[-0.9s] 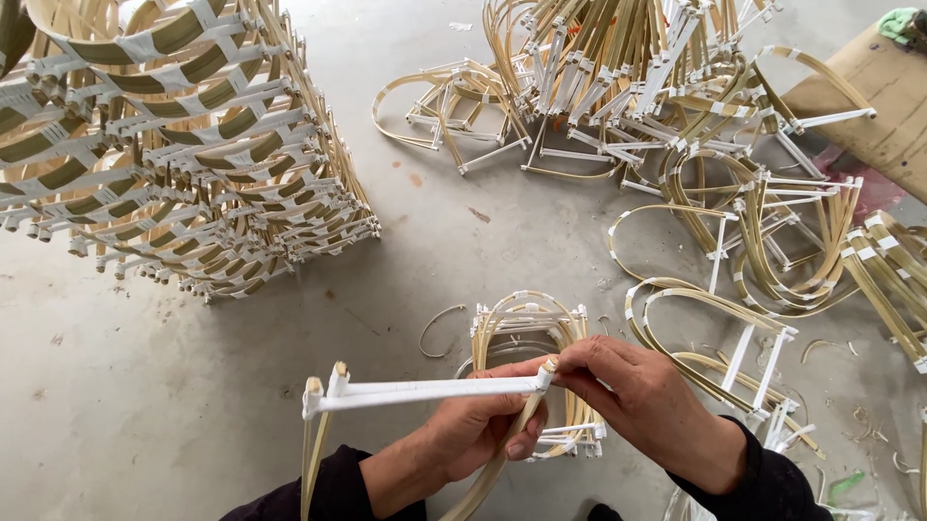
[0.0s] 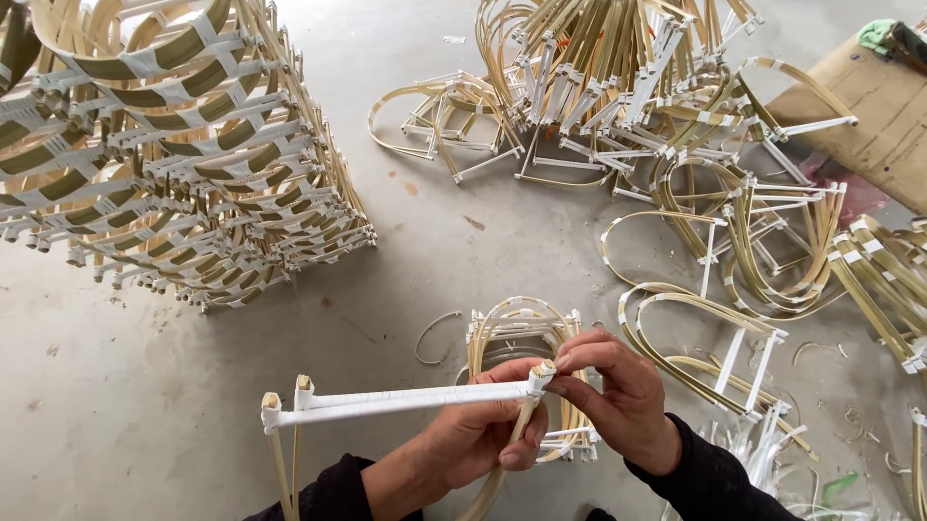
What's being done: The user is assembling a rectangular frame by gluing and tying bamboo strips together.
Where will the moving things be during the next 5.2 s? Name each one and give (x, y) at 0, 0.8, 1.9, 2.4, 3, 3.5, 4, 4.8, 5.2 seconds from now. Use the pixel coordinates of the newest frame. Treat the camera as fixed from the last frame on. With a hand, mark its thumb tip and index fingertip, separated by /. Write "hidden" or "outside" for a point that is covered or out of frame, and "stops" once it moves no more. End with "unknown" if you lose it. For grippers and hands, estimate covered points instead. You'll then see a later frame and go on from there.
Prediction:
curved bamboo frame with white crossbars: (408, 401) (413, 390) (473, 373) (523, 328) (572, 284) (585, 320) (521, 329) (529, 319) (499, 311)
glue bottle with red nozzle: hidden hidden outside outside outside (875, 497) (695, 396) (691, 394) (681, 404)
left hand: (527, 400)/(550, 371) (520, 385)/(548, 363) (511, 346)/(539, 347) unknown
right hand: (554, 386)/(564, 365) (548, 380)/(560, 362) (804, 431)/(791, 411) outside outside (841, 503)/(868, 484) (683, 421)/(688, 379) (673, 415)/(668, 377) (666, 426)/(665, 386)

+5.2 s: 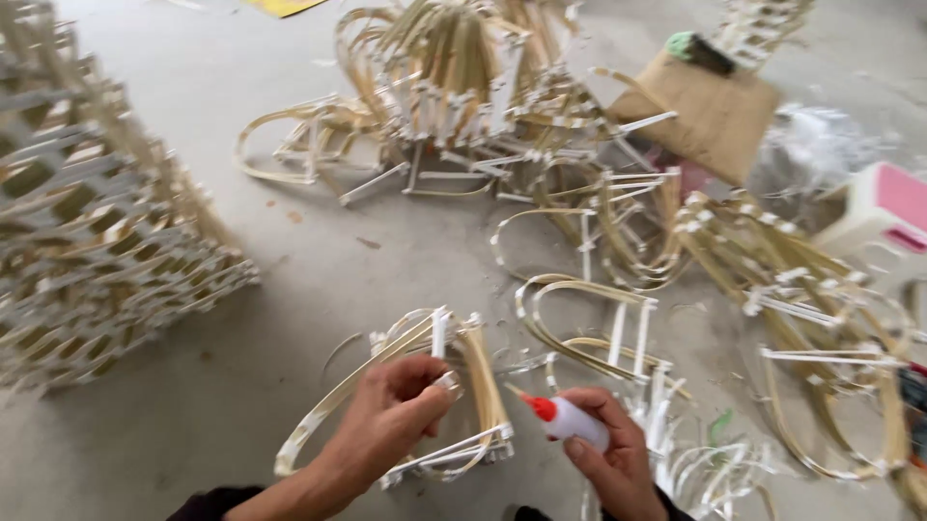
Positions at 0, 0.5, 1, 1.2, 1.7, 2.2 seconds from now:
curved bamboo frame with white crossbars: (380, 373) (378, 387) (370, 396) (370, 399) stops
left hand: (447, 392)/(455, 391) (448, 405)/(466, 394) (454, 415)/(468, 397) stops

